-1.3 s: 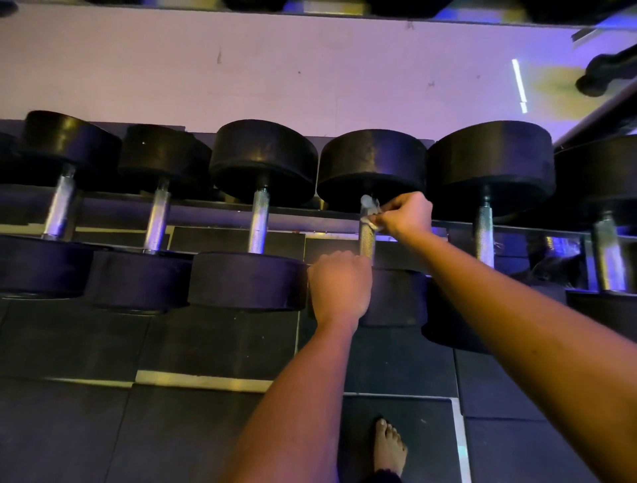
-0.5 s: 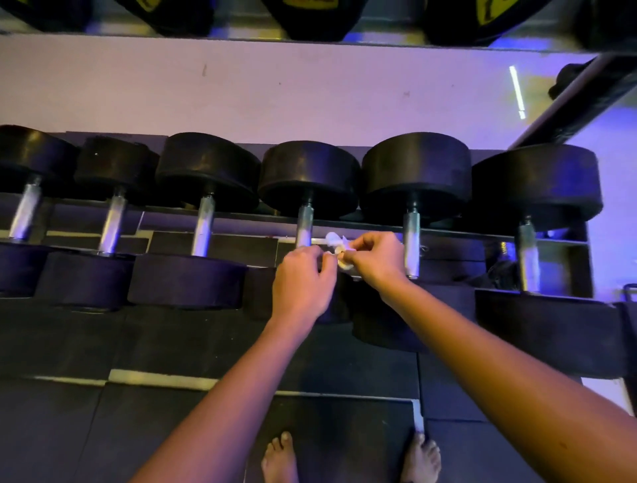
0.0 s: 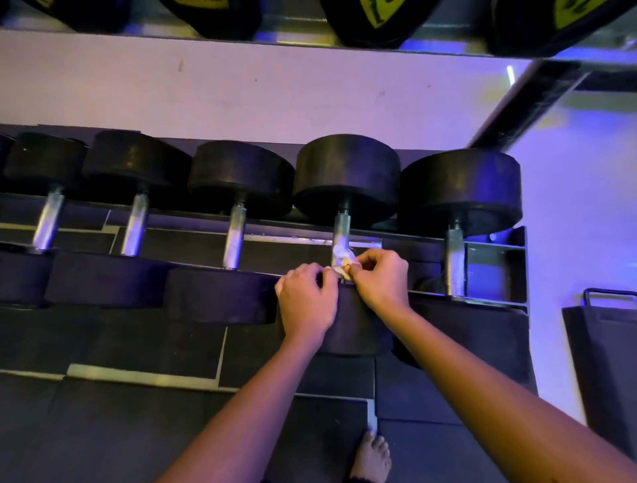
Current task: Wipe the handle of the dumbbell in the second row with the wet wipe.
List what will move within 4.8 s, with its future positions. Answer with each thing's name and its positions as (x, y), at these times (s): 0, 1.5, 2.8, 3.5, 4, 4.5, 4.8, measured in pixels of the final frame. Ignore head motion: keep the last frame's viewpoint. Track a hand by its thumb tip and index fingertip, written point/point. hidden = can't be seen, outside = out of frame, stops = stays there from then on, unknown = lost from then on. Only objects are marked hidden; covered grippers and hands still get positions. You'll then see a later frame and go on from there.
white wet wipe: (343, 261) (343, 263) (349, 247) (337, 212) (346, 212) (336, 267) (341, 274)
right hand: (352, 264)/(350, 267) (347, 269)/(349, 263) (338, 256)/(346, 254) (343, 215)/(344, 216) (349, 216)/(351, 214) (333, 272)/(345, 271) (337, 275)/(346, 268)

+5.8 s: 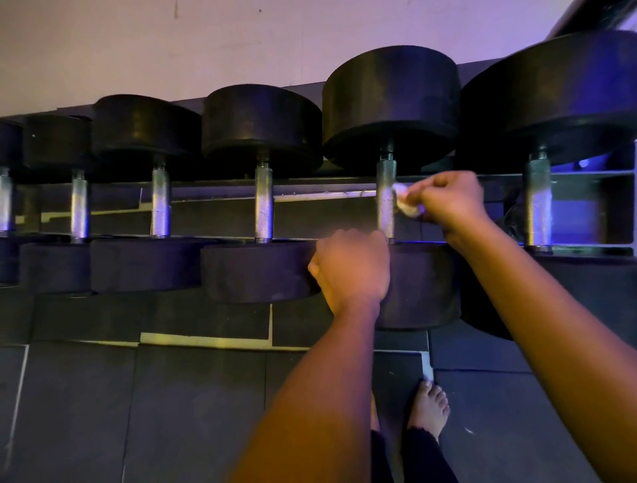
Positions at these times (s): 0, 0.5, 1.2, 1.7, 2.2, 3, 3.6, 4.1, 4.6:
white wet wipe: (404, 199) (397, 235) (382, 223) (380, 209) (379, 222) (609, 204) (581, 156) (549, 229) (550, 187)
left hand: (370, 228)/(376, 245) (371, 228)/(377, 242) (374, 228)/(378, 244) (371, 230)/(377, 243) (372, 227)/(377, 242) (555, 226)/(562, 234) (546, 236)/(544, 256) (539, 235)/(545, 255) (547, 237)/(551, 261)
right hand: (404, 199)/(408, 194) (391, 231)/(397, 228) (383, 232)/(390, 226) (379, 209)/(390, 207) (384, 223)/(387, 219) (610, 194)/(610, 204) (578, 158)/(575, 161) (554, 231)/(561, 236) (543, 193)/(558, 199)

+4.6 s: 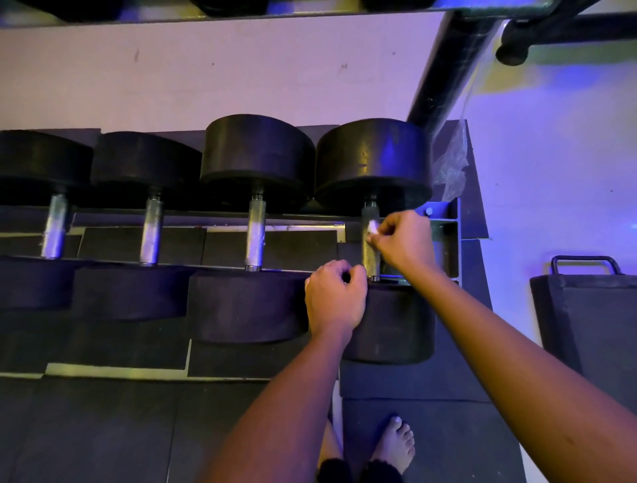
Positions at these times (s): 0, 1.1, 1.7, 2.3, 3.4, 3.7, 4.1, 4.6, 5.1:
white wet wipe: (373, 229) (381, 215) (390, 226) (378, 260) (385, 237) (385, 239) (358, 244) (358, 221) (377, 219)
right hand: (370, 233)/(378, 239) (377, 226)/(384, 220) (388, 234)/(392, 229) (378, 271)/(382, 265) (381, 248)/(384, 241) (384, 249)/(386, 244) (359, 242)/(365, 244) (357, 218)/(360, 217) (375, 218)/(378, 217)

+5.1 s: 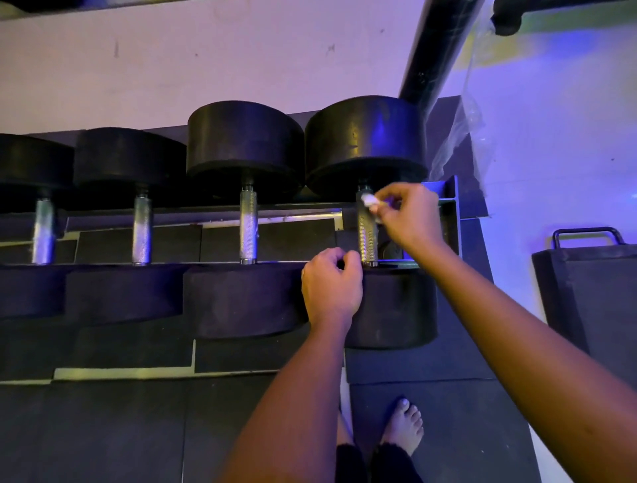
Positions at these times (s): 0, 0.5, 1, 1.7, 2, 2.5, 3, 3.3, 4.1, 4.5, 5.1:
white wet wipe: (371, 202) (361, 194) (369, 192) (372, 200) (371, 261) (372, 260) (373, 259) (382, 250) (380, 239) (368, 206) (364, 200)
right hand: (370, 201)/(372, 200) (361, 194)/(369, 187) (379, 193)/(378, 188) (375, 198)/(378, 201) (365, 262)/(380, 259) (375, 257)/(382, 255) (369, 262)/(379, 255) (380, 252)/(388, 249) (378, 242)/(381, 236) (367, 204)/(370, 202) (367, 199)/(367, 198)

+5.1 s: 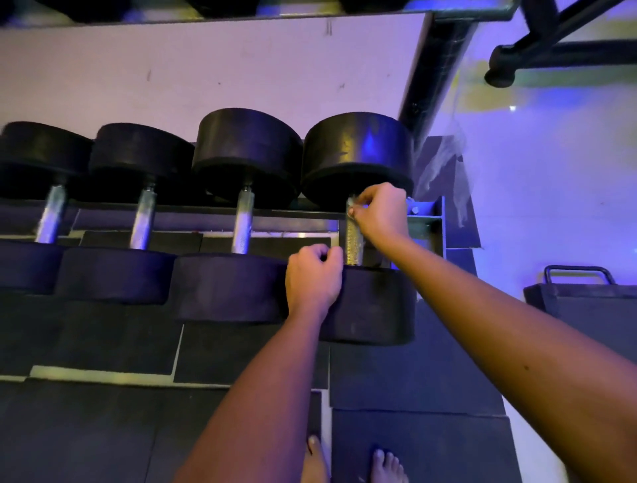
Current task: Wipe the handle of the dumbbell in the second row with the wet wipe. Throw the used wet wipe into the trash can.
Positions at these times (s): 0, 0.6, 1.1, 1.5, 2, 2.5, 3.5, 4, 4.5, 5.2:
white wet wipe: (352, 206) (350, 223) (351, 249) (355, 248) (360, 247) (478, 172) hidden hidden hidden hidden
left hand: (335, 248)/(339, 267) (332, 250)/(335, 275) (333, 246)/(338, 270) (333, 248)/(338, 271) (334, 249)/(332, 275) (310, 196)/(335, 198) unknown
right hand: (355, 205)/(356, 204) (359, 224)/(357, 223) (359, 249)/(359, 245) (358, 216)/(354, 214) (361, 249)/(362, 246) (469, 191)/(464, 159) unknown

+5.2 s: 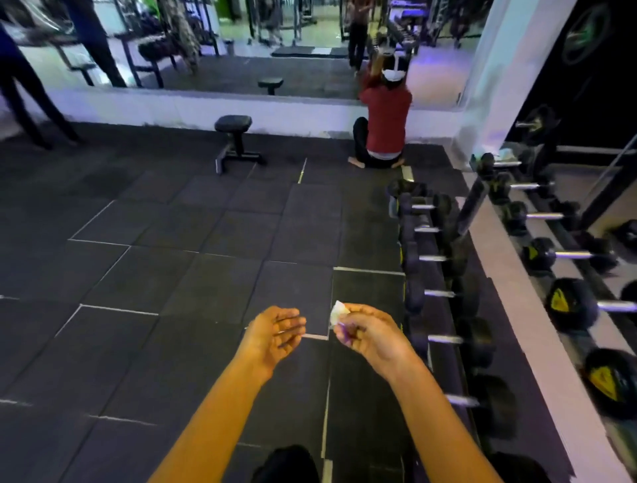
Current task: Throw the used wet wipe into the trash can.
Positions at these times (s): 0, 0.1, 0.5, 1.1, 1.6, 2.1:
white wet wipe: (339, 315) (341, 284) (358, 193) (376, 130) (384, 119) (413, 126)
left hand: (284, 312)/(300, 315) (293, 282)/(308, 284) (324, 184)/(334, 187) (358, 124)/(364, 127) (373, 108)/(377, 109) (406, 112)/(408, 113)
right hand: (339, 324)/(333, 312) (341, 290)/(336, 283) (357, 188)/(356, 190) (376, 131)/(375, 128) (383, 120)/(385, 120) (412, 125)/(412, 127)

